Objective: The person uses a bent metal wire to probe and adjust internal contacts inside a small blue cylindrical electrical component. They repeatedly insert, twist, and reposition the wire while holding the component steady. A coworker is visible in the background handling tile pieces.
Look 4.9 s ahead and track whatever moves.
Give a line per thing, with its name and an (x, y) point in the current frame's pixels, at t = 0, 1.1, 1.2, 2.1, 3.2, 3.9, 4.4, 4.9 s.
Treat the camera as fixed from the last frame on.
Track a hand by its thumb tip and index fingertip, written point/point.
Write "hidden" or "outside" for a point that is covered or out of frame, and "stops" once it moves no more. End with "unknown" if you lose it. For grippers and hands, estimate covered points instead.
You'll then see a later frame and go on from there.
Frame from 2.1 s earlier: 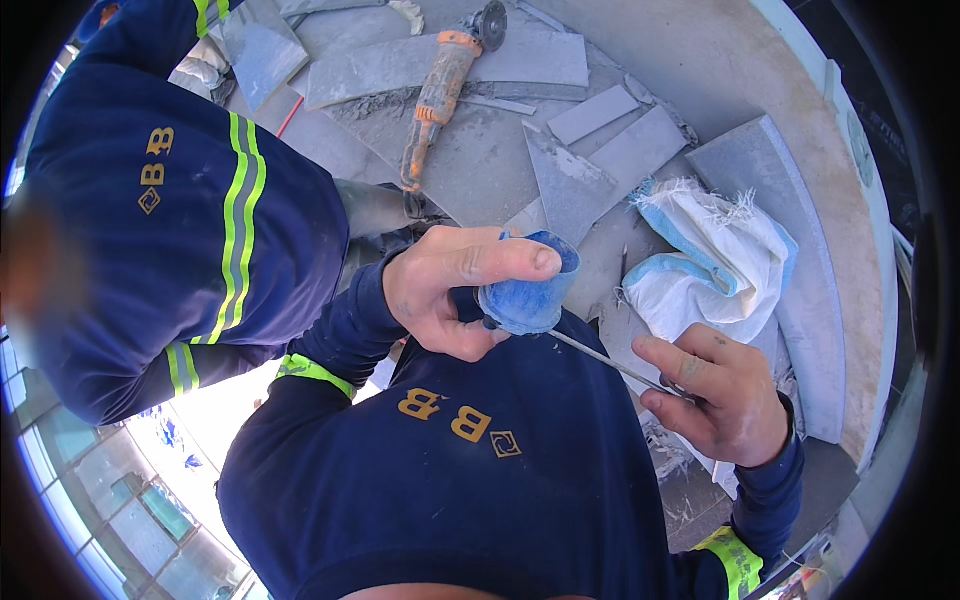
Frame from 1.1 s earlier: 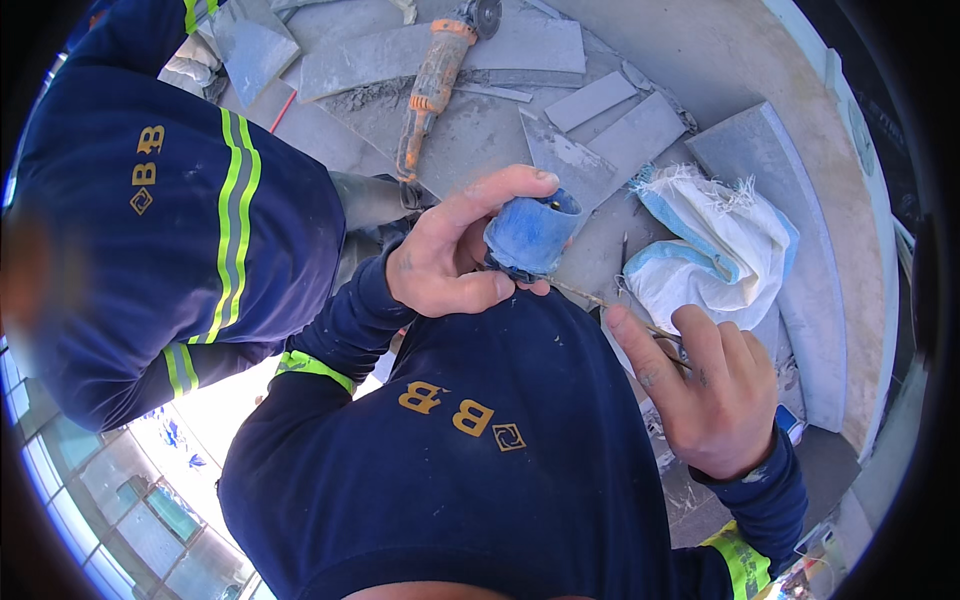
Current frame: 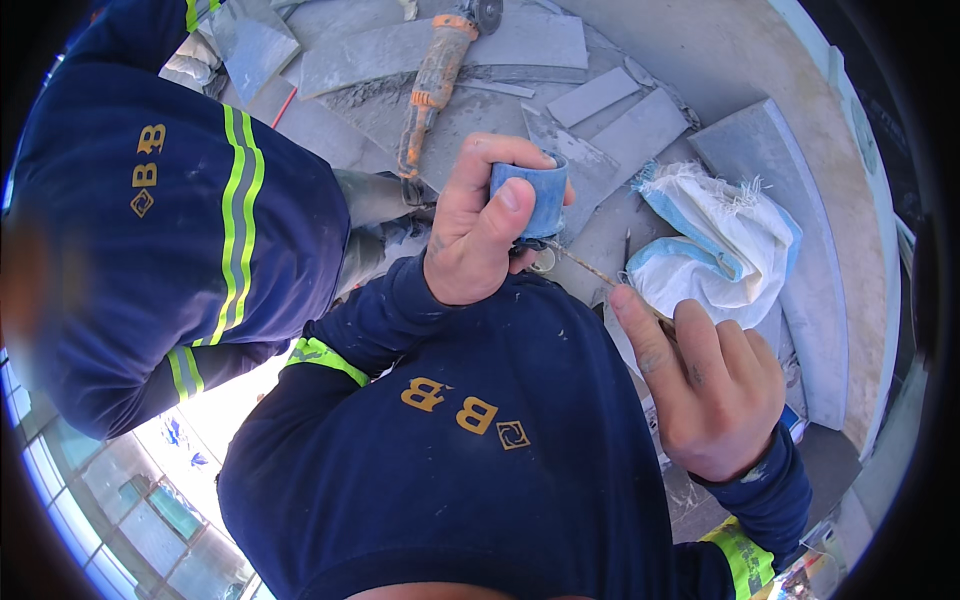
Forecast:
blue cylindrical electrical plug: (531, 202) (522, 205) (519, 205) (532, 214) (508, 144) (526, 167) (530, 163) (538, 157)
bent metal wire tool: (621, 286) (622, 302) (621, 303) (630, 295) (599, 227) (618, 262) (605, 246) (615, 238)
left hand: (514, 186)/(541, 163) (501, 217)/(509, 171) (496, 220)/(504, 176) (510, 228)/(513, 183) (492, 127)/(500, 113) (516, 169)/(515, 139) (524, 154)/(517, 134) (531, 144)/(524, 130)
right hand: (669, 355)/(632, 295) (687, 351)/(642, 303) (689, 351)/(644, 303) (697, 349)/(653, 295) (686, 324)/(629, 231) (674, 318)/(649, 266) (687, 310)/(632, 248) (686, 288)/(637, 216)

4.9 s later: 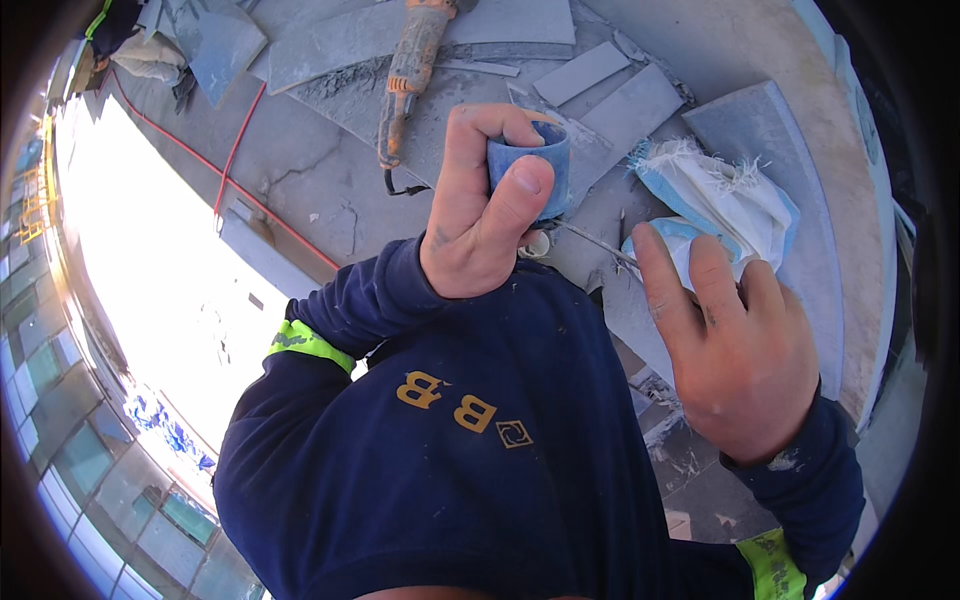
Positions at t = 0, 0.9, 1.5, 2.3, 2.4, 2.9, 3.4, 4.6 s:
blue cylindrical electrical plug: (537, 171) (545, 182) (540, 184) (566, 213) (566, 205) (557, 194) (488, 142) (545, 205)
bent metal wire tool: (621, 256) (603, 264) (600, 266) (614, 277) (609, 266) (606, 255) (651, 314) hidden
left hand: (531, 161)/(519, 135) (547, 166)/(538, 141) (541, 169)/(530, 133) (581, 212)/(573, 189) (580, 190)/(573, 178) (572, 177)/(563, 160) (464, 106)/(472, 102) (492, 145)/(531, 152)
right hand: (694, 307)/(647, 236) (684, 334)/(650, 253) (674, 345)/(636, 256) (667, 326)/(654, 285) (672, 309)/(662, 273) (664, 299)/(662, 264) (654, 326)/(655, 322) (633, 155)/(654, 140)

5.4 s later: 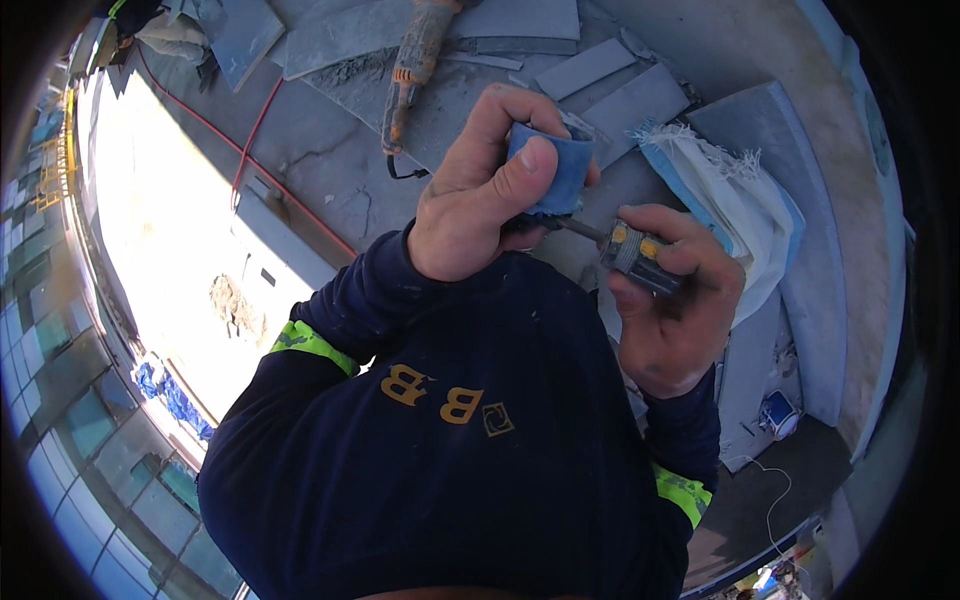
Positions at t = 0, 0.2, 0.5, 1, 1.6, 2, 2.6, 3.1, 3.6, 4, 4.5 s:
blue cylindrical electrical plug: (550, 175) (561, 178) (579, 189) (581, 210) (580, 189) (548, 166) (556, 196) (573, 170) (561, 147) (554, 149) (559, 140)
stubby black and yellow screwdriver: (630, 252) (615, 255) (630, 277) (599, 281) (615, 258) (631, 263) (624, 281) (641, 210) (637, 135) (613, 120) (611, 105)
left hand: (530, 144)/(554, 127) (551, 147)/(566, 135) (580, 161)/(586, 151) (590, 184)/(588, 179) (581, 178)/(582, 154) (496, 97)/(554, 122) (539, 209)/(563, 164) (555, 111)/(580, 146) (539, 100)/(586, 145) (538, 104)/(584, 142) (540, 91)/(590, 132)
right hand: (605, 276)/(658, 247) (624, 268)/(624, 224) (628, 270)/(609, 245) (595, 291)/(611, 287) (617, 248)/(624, 261) (635, 266)/(639, 254) (627, 245)/(616, 265) (609, 210)/(638, 166) (603, 128)/(635, 107) (582, 112)/(608, 103) (574, 89)/(609, 81)

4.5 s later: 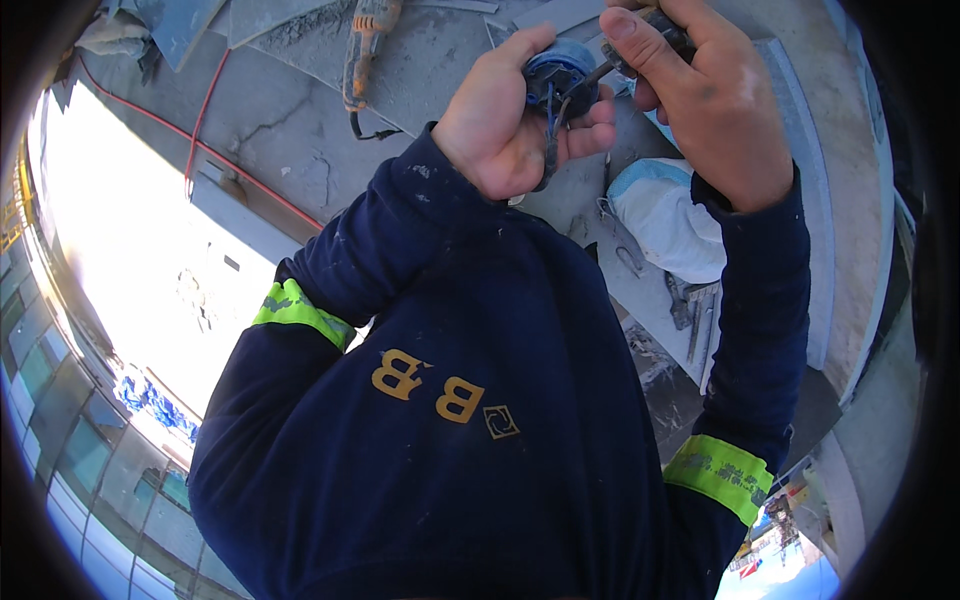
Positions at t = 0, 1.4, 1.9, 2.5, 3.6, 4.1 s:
stubby black and yellow screwdriver: (642, 42) (630, 142) (636, 150) (639, 168) (703, 176) (662, 171)
left hand: (540, 27)/(596, 74) (509, 25)/(576, 46) (515, 31)/(590, 66) (519, 34)/(588, 68) (529, 22)/(589, 50) (559, 41)/(582, 54)
right hand: (604, 19)/(634, 18) (579, 107)/(588, 113) (586, 113)/(587, 127) (585, 137)/(595, 144) (674, 217)/(717, 136) (647, 197)/(659, 138)

